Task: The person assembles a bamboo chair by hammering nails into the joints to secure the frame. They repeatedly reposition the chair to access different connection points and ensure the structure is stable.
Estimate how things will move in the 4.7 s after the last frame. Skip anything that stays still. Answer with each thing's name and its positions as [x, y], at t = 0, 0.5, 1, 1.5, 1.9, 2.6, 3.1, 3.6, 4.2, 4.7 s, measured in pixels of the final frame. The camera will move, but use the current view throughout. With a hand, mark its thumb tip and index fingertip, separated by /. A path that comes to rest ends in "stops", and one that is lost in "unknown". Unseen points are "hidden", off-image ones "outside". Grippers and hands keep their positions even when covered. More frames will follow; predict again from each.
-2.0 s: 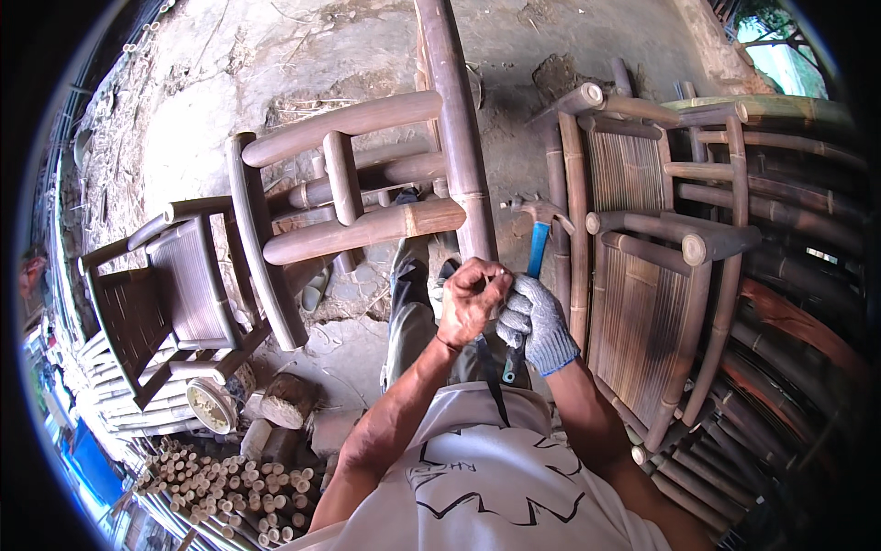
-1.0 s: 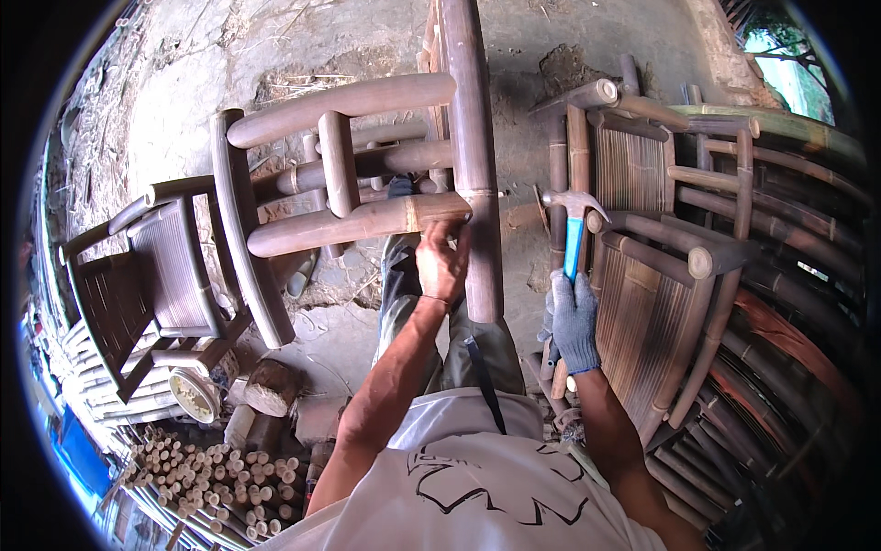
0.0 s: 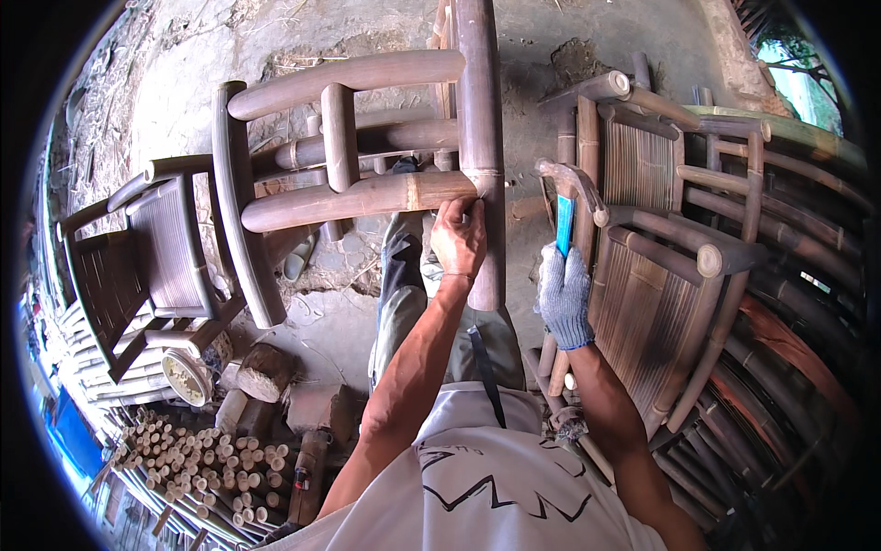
claw hammer with blue handle: [564, 223] [521, 225] [563, 198] [559, 216] [534, 230] [553, 250] [530, 227] [440, 339] [312, 317] [300, 302]
left hand: [478, 202]/[472, 200] [480, 198]/[472, 198] [521, 243]/[518, 234] [484, 197]/[480, 192] [483, 200]/[478, 188] [463, 221]/[432, 170] [475, 268]/[456, 209] [447, 381]/[441, 333] [295, 393]/[302, 349] [268, 338]/[272, 331]
right hand: [548, 254]/[544, 263] [525, 250]/[536, 257] [542, 231]/[545, 233] [542, 248]/[540, 254] [537, 261]/[539, 260] [530, 268]/[536, 276] [519, 263]/[524, 260] [440, 367]/[448, 360] [298, 358]/[305, 366] [286, 322]/[285, 349]

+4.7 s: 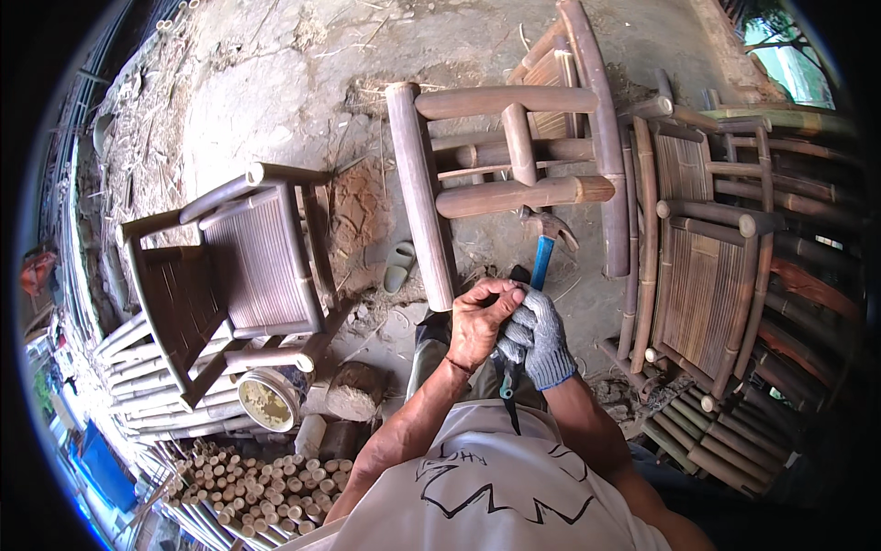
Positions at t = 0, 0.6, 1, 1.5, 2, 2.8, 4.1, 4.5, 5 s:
claw hammer with blue handle: [541, 263] [486, 230] [479, 227] [491, 225] [472, 228] [508, 206] [476, 253] [473, 238] [473, 247]
small metal nails: [516, 287] [386, 226] [396, 229] [385, 223] [387, 221] [387, 212] hidden hidden hidden
left hand: [516, 295]/[513, 291] [425, 221]/[421, 215] [438, 228]/[436, 228] [425, 220]/[420, 216] [425, 222]/[421, 221] [431, 212]/[425, 206] [431, 216]/[429, 207] [445, 249]/[413, 236] [443, 246]/[412, 236]
right hand: [520, 284]/[525, 305] [481, 258]/[483, 254] [475, 253]/[479, 256] [487, 252]/[488, 258] [475, 252]/[482, 258] [491, 236]/[486, 237] [473, 266]/[480, 267] [473, 261]/[483, 267] [468, 259]/[478, 268]

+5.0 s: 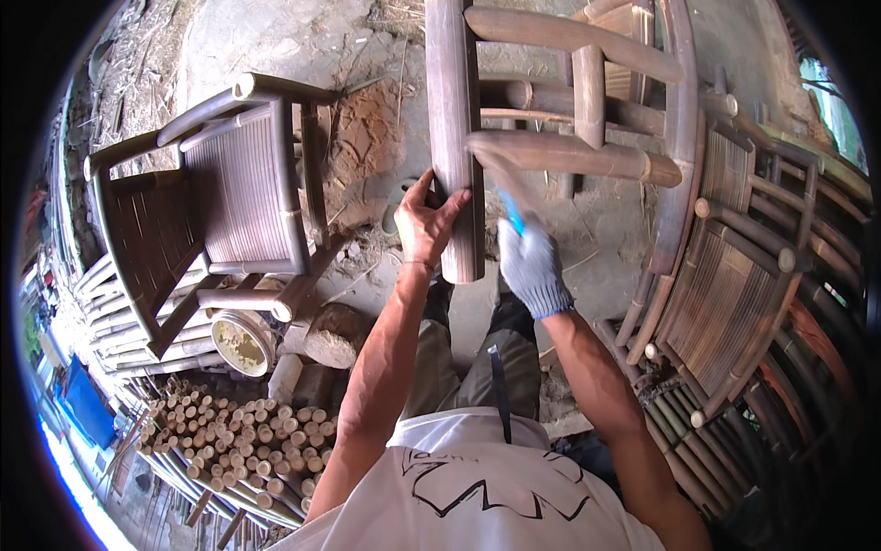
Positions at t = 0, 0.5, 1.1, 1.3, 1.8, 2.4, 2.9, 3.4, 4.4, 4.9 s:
claw hammer with blue handle: [511, 208] [572, 267] [719, 316] [738, 323] [765, 301] [772, 258] [780, 250] [783, 248] [695, 183] [723, 196]
left hand: [470, 198]/[430, 178] [524, 290]/[521, 254] [724, 360]/[727, 310] [745, 351]/[743, 304] [771, 270]/[745, 268] [759, 221]/[748, 248] [773, 197]/[774, 230] [777, 208]/[773, 229] [671, 95]/[671, 93] [669, 95]/[669, 93]
right hand: [502, 222]/[511, 235] [540, 303]/[542, 288] [700, 341]/[686, 323] [725, 338]/[712, 326] [755, 314]/[753, 297] [768, 264]/[763, 264] [776, 252]/[775, 264] [778, 252]/[778, 252] [700, 197]/[700, 203] [728, 214]/[721, 212]

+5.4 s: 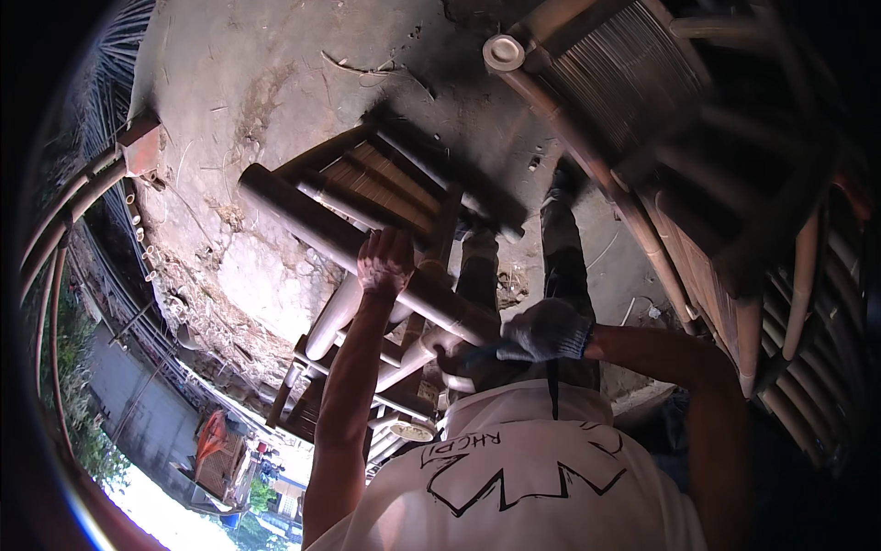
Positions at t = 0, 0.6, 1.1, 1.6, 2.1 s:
claw hammer with blue handle: [480, 355] [535, 270] [536, 267] [506, 262] [477, 395]
left hand: [405, 236]/[403, 243] [513, 317]/[513, 313] [504, 305]/[501, 299] [425, 245]/[420, 248] [422, 261]/[418, 264]
right hand: [501, 356]/[519, 337] [521, 296]/[517, 304] [518, 294]/[515, 304] [499, 304]/[505, 295] [505, 381]/[508, 369]

